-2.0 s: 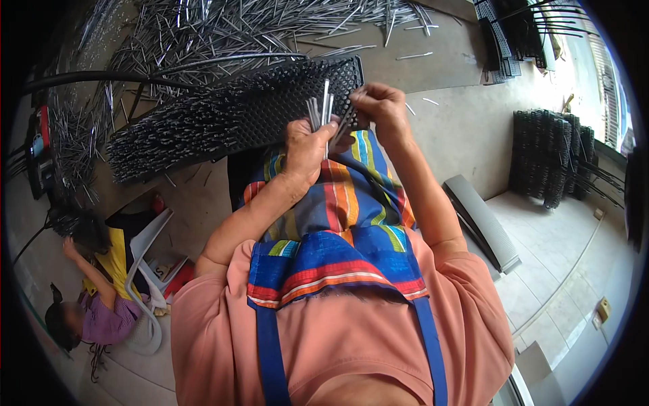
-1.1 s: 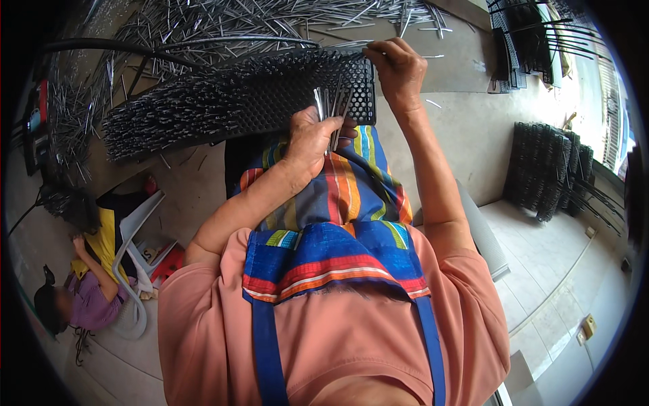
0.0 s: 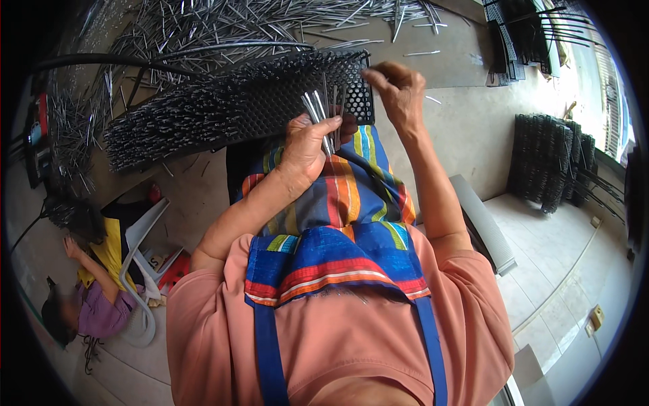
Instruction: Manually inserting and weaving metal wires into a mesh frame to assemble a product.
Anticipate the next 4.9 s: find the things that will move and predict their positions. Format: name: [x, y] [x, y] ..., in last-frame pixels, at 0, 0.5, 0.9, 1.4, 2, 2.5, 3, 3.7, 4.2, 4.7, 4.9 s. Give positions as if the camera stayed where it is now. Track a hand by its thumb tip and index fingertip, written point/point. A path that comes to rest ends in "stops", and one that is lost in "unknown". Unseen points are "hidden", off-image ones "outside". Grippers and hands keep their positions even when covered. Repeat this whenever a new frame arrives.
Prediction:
bundle of thin metal rods: [323, 115] [324, 112] [324, 112] [328, 140] [320, 115] [332, 114] [344, 114] [338, 111] [336, 117] [331, 116] [330, 116]
left hand: [338, 119]/[342, 111] [330, 117]/[339, 112] [336, 116]/[342, 109] [333, 158]/[343, 152] [327, 119]/[339, 114] [343, 113]/[356, 116] [352, 115]/[363, 120] [339, 120]/[349, 116] [341, 121]/[349, 115] [336, 120]/[343, 112] [336, 119]/[344, 111]
right hand: [374, 68]/[379, 61] [375, 56]/[376, 53] [365, 55]/[365, 51] [357, 57]/[358, 50] [355, 55]/[356, 49] [360, 87]/[364, 91] [351, 97]/[353, 100] [380, 54]/[382, 50] [370, 62]/[373, 57] [375, 57]/[374, 50] [369, 56]/[370, 47]

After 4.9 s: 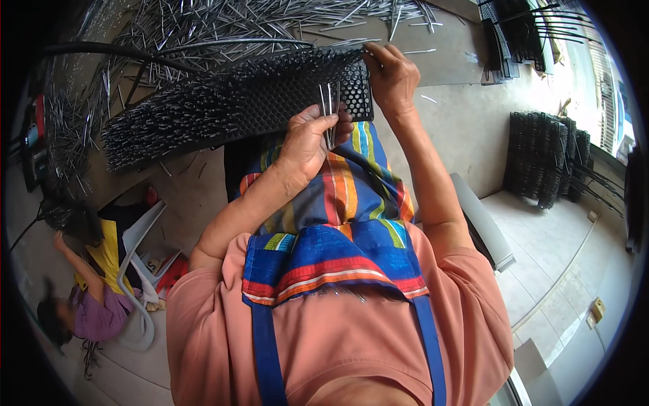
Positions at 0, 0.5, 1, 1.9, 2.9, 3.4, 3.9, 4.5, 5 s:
bundle of thin metal rods: [330, 113] [336, 114] [321, 106] [312, 117] hidden hidden hidden hidden hidden
left hand: [335, 115]/[343, 107] [341, 118]/[348, 111] [327, 112]/[335, 111] [321, 121]/[330, 111] [330, 104]/[333, 97] [89, 76]/[89, 64] outside outside outside
right hand: [366, 54]/[368, 45] [350, 89]/[351, 84] [333, 75]/[336, 74] [328, 58]/[330, 52] [343, 57]/[346, 52] [336, 101]/[336, 94] [334, 110]/[334, 101] [333, 110]/[333, 100] outside

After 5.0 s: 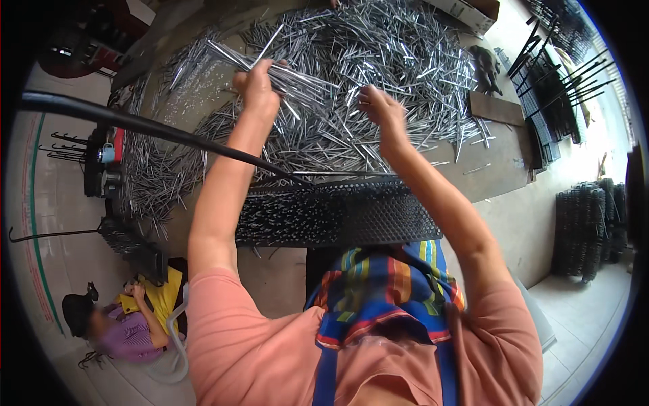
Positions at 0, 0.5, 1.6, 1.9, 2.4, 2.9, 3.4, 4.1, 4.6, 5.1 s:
bundle of thin metal rods: [276, 77] [315, 73] [361, 285] [378, 298] [381, 259] [376, 254] [361, 255] stops
single thin metal rod: hidden hidden hidden hidden [401, 259] [396, 263] [372, 211] hidden hidden hidden
left hand: [270, 60]/[265, 62] [333, 74]/[330, 72] [375, 289]/[379, 272] [388, 306]/[396, 290] [394, 266]/[396, 253] [390, 262]/[390, 254] [376, 264]/[376, 253] [376, 259]/[374, 250] stops
right hand: [372, 87]/[361, 92] [329, 80]/[323, 95] [350, 238]/[334, 220] [394, 276]/[369, 265] [400, 246]/[404, 253] [400, 241]/[402, 244] [379, 206]/[378, 202] [367, 198]/[365, 194] [373, 242]/[377, 243] [388, 203]/[388, 200]

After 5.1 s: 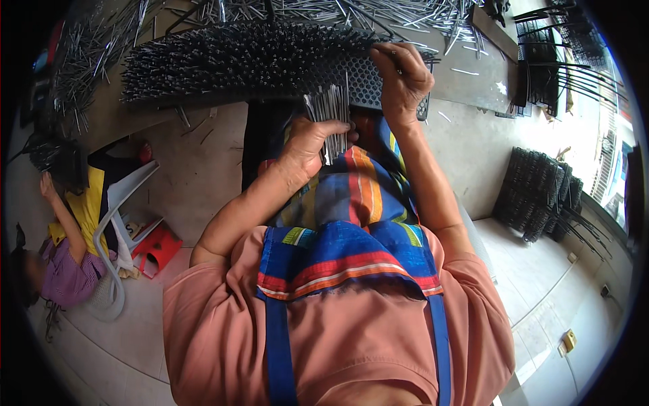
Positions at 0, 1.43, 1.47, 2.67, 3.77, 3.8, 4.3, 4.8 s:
right hand: [378, 54]/[380, 49] [384, 47]/[387, 44] [381, 49]/[384, 44] [393, 53]/[395, 47] [364, 87]/[368, 87] [358, 97]/[361, 99] [357, 54]/[362, 48] [338, 52]/[339, 47]

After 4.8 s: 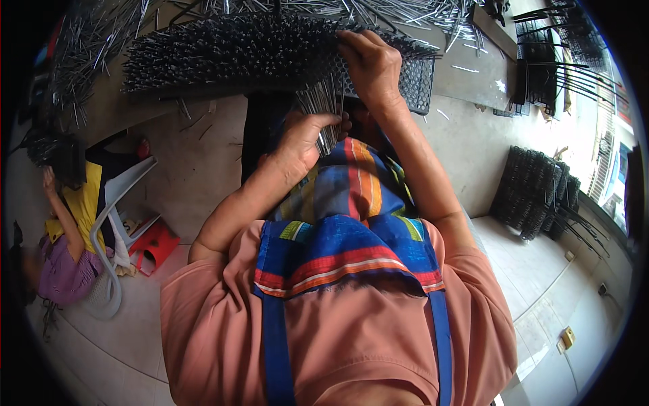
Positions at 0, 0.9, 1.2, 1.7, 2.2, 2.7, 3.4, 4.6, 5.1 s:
bundle of thin metal rods: [322, 112] [328, 111] [330, 110] [332, 111] [333, 110] [340, 117] [338, 117] [339, 114] [333, 114]
single thin metal rod: hidden hidden hidden hidden hidden [365, 113] [382, 73] hidden hidden
left hand: [339, 119]/[341, 108] [345, 117]/[346, 108] [347, 121]/[349, 110] [349, 120]/[353, 109] [351, 122]/[354, 107] [360, 127]/[364, 109] [356, 125]/[358, 114] [356, 121]/[358, 109] [353, 118]/[355, 109]
right hand: [344, 45]/[345, 40] [378, 46]/[378, 42] [373, 44]/[373, 39] [361, 46]/[363, 39] [363, 51]/[365, 41] [368, 85]/[369, 83] [399, 64]/[400, 60] [374, 50]/[376, 43] [373, 47]/[376, 44]

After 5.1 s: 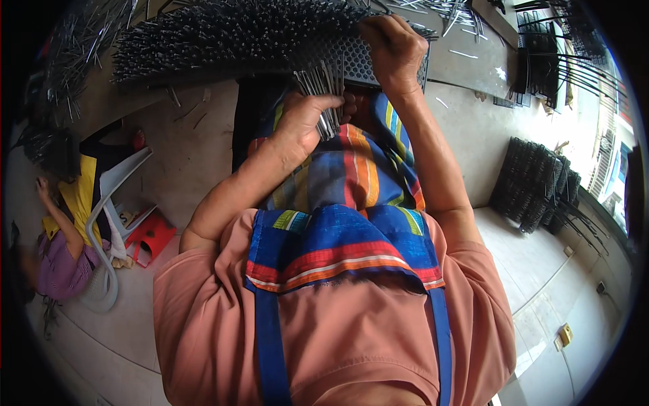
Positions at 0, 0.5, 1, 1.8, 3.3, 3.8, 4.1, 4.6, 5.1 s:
bundle of thin metal rods: [322, 95] [323, 93] [311, 99] [306, 96] [307, 99] [316, 102] [315, 99] [317, 97] [325, 97]
left hand: [343, 99]/[346, 91] [343, 99]/[345, 86] [330, 105]/[331, 94] [325, 99]/[327, 89] [328, 97]/[329, 89] [334, 106]/[336, 96] [333, 103]/[335, 95] [336, 101]/[338, 90] [346, 101]/[350, 85]
right hand: [364, 26]/[367, 23] [358, 44]/[364, 42] [346, 22]/[350, 18] [326, 25]/[327, 17] [361, 51]/[363, 52] [348, 33]/[351, 28] [341, 26]/[344, 21] [351, 43]/[344, 5] [345, 79]/[349, 82]

